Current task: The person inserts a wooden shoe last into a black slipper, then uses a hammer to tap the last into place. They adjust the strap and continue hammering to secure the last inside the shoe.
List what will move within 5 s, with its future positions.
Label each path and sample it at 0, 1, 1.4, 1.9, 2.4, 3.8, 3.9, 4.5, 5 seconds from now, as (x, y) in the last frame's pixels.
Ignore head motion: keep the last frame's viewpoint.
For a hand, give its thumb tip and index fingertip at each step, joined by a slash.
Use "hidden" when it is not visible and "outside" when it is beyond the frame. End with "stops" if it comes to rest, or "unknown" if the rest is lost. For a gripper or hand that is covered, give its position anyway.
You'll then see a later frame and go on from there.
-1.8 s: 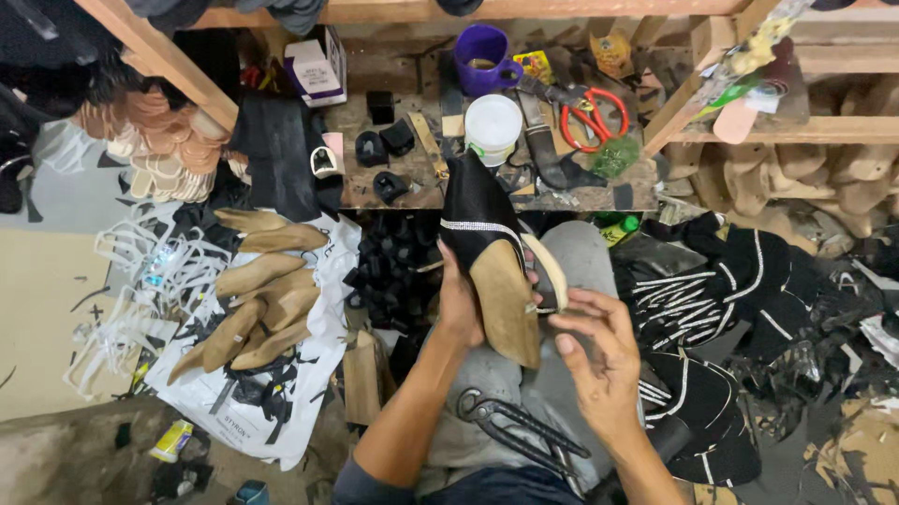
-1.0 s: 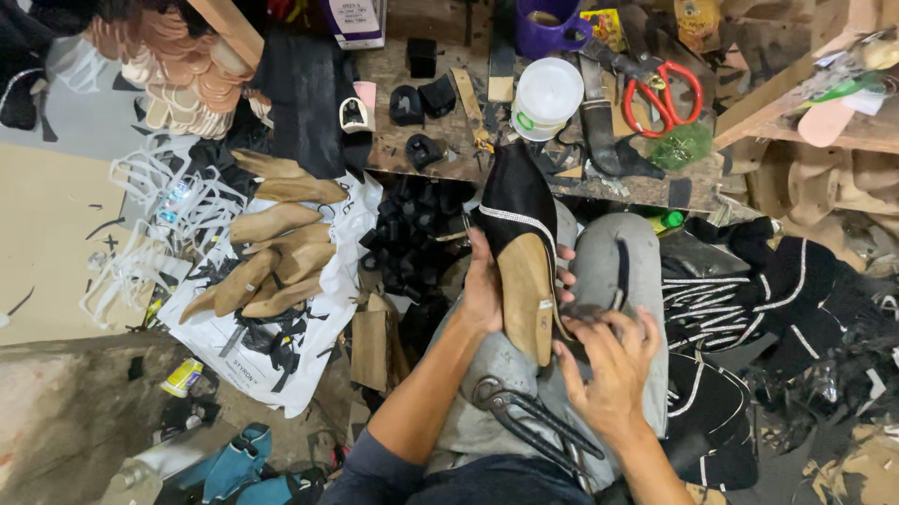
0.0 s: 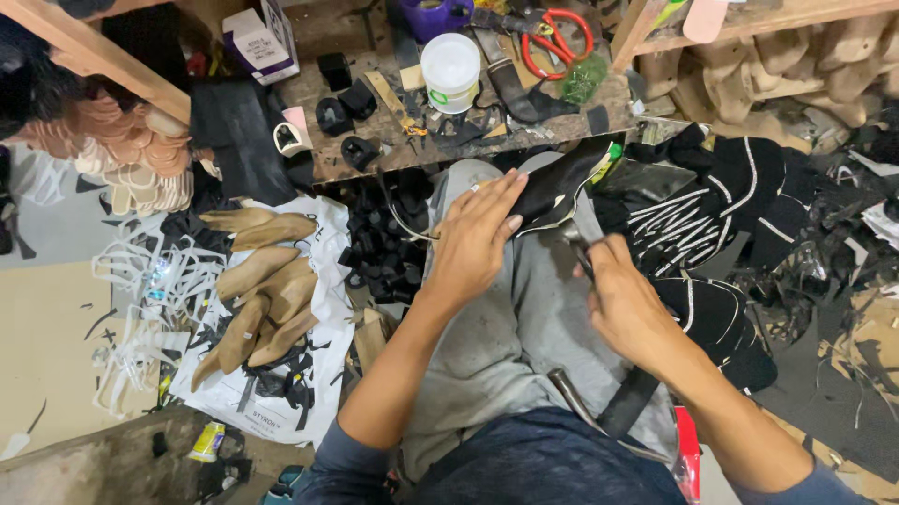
black slipper on wooden last: (537, 199) (536, 179) (543, 171) (560, 176) (554, 178) (534, 179) (530, 180) (540, 174) (536, 192)
black metal pincers: (584, 260) (567, 219) (569, 215) (545, 285) (532, 385) stops
black-handled cobbler's hammer: (621, 410) (621, 410) (621, 410) (621, 410) (628, 415) (609, 213) (596, 206) (563, 255) (599, 412)
left hand: (517, 220)/(521, 176) (532, 198)/(532, 148) (542, 186)/(541, 144) (563, 179)/(559, 141) (566, 202)/(554, 153) (501, 218)/(518, 148) (501, 217)/(518, 148) (501, 218)/(519, 147) (569, 216)/(571, 150)
right hand: (595, 291)/(586, 269) (593, 238)/(590, 218) (603, 235)/(595, 208) (574, 314)/(568, 290) (662, 421)/(628, 387) (571, 236)/(584, 227) (568, 239)/(582, 227) (542, 260)/(555, 240) (609, 405)/(619, 382)

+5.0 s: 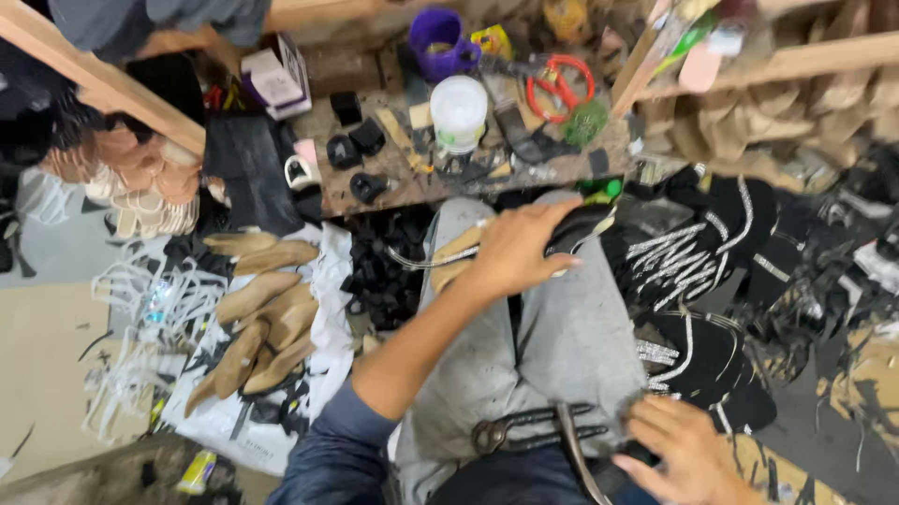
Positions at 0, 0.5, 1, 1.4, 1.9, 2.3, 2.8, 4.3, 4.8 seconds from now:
black slipper on wooden last: (541, 236) (493, 172) (474, 193) (482, 240) (492, 253) (498, 249) (514, 237) (525, 228) (546, 250)
black metal pincers: (531, 429) (506, 440) (534, 380) (546, 340) (521, 329) (502, 322) (508, 312) (532, 416) (503, 386)
black-handled cobbler's hammer: (607, 466) (654, 448) (654, 448) (654, 448) (654, 448) (654, 448) (654, 448) (654, 448) (659, 405)
left hand: (574, 260)/(576, 197) (483, 132)/(477, 110) (449, 204)/(423, 176) (445, 296)/(422, 258) (464, 310)/(472, 260) (465, 312)/(479, 260) (483, 291)/(485, 248) (503, 268)/(492, 219) (509, 299)/(507, 247)
right hand: (613, 450)/(623, 426) (516, 446)/(514, 420) (536, 376)/(537, 362) (534, 344)/(536, 335) (501, 349)/(505, 344) (505, 350)/(516, 336) (526, 340)/(530, 322) (591, 426)/(590, 395) (681, 435)/(652, 388)

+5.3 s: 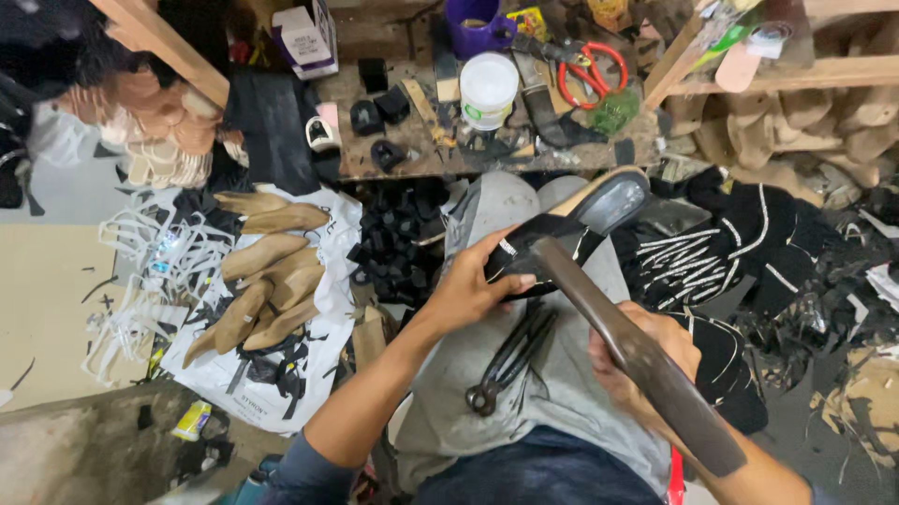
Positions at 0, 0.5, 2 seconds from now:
black-handled cobbler's hammer: (639, 356) (545, 316) (647, 327)
left hand: (526, 282)/(526, 230) (527, 275)/(527, 232) (508, 280)/(513, 233)
right hand: (576, 340)/(601, 316) (558, 333)/(575, 310) (645, 347)/(621, 339)

